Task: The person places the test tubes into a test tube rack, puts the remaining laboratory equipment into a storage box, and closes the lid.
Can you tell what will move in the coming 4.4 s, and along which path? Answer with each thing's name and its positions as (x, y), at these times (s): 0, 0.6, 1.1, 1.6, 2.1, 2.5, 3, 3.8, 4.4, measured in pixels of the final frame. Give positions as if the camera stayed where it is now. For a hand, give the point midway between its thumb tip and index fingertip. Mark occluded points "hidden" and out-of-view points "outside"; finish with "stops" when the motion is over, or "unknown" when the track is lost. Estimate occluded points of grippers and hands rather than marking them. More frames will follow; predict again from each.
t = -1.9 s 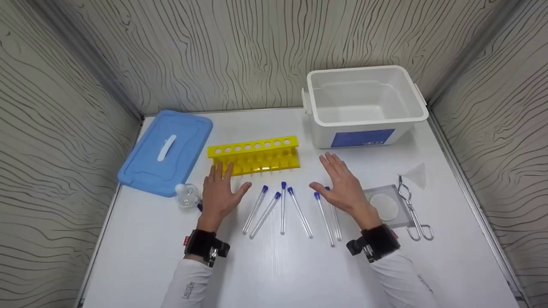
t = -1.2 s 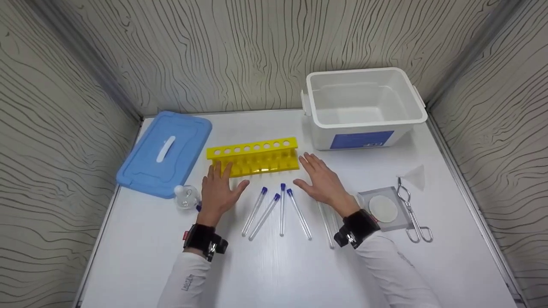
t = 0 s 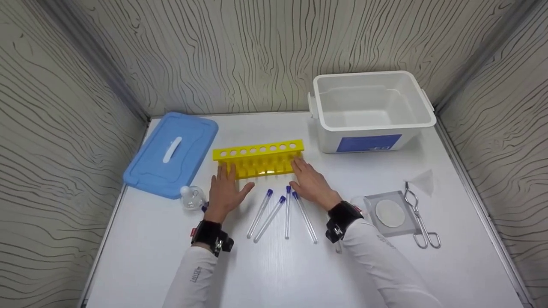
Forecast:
yellow test tube rack: (259, 160) (273, 165) (274, 166) (273, 166) (280, 166) (291, 166) (297, 169) stops
left hand: (250, 181) (260, 186) (252, 178) (243, 174) (250, 174) (260, 173) (265, 175) (266, 177) (266, 180)
right hand: (298, 179) (312, 184) (314, 172) (315, 171) (323, 172) (333, 173) (338, 176) (340, 171) (337, 171)

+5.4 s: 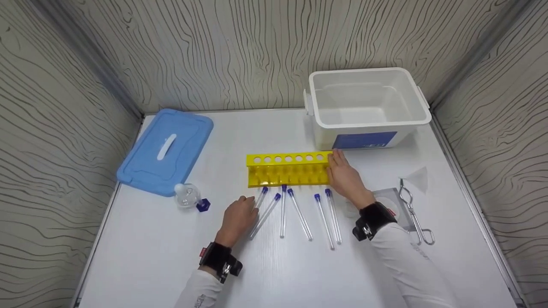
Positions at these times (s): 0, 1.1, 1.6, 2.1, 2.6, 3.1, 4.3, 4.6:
clear test tube with blue cap: (254, 210) (252, 199) (251, 177) (255, 160) (255, 144) (255, 144) (255, 157) (255, 159)
left hand: (262, 213) (259, 208) (260, 189) (263, 169) (263, 154) (264, 152) (262, 164) (263, 165)

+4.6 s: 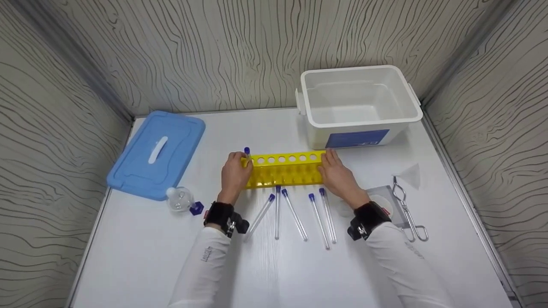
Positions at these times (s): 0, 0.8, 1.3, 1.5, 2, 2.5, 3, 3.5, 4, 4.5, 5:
clear test tube with blue cap: (259, 217) (259, 217) (259, 217) (259, 217) (259, 217) (260, 215) (261, 214) (261, 212) (258, 198) (258, 186) (256, 173)
left hand: (256, 166) (250, 169) (261, 192) (266, 197) (271, 204) (273, 209) (274, 211) (273, 209) (274, 199) (273, 187) (269, 172)

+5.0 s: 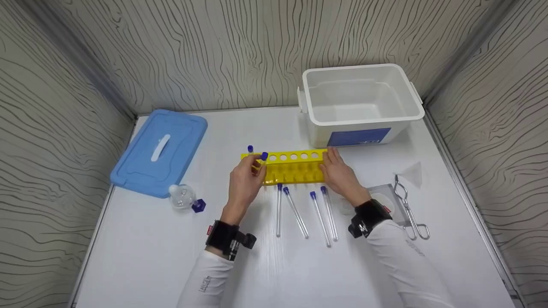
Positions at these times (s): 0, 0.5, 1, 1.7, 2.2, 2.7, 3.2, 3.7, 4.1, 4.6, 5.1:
clear test tube with blue cap: (258, 170) (258, 160) (261, 151) (262, 151) (262, 156) stops
left hand: (271, 169) (271, 158) (270, 149) (272, 151) (271, 157) (270, 160) (270, 158) (273, 165) (277, 180) (282, 195) (284, 202)

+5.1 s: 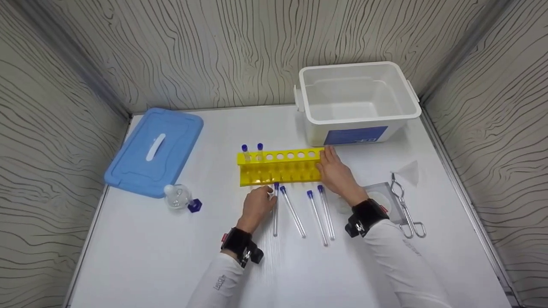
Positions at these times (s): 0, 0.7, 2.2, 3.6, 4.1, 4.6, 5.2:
clear test tube with blue cap: (276, 210) (276, 209) (273, 192) (273, 153) (272, 148) stops
left hand: (281, 201) (284, 198) (287, 190) (282, 153) (281, 147) (280, 147) (278, 150)

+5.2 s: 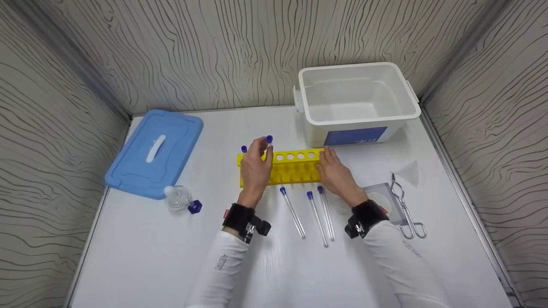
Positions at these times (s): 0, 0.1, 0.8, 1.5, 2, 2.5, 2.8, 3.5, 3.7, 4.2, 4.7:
left hand: (277, 151) (277, 152) (276, 159) (275, 161) (272, 166) (251, 177) (251, 187) (258, 192) stops

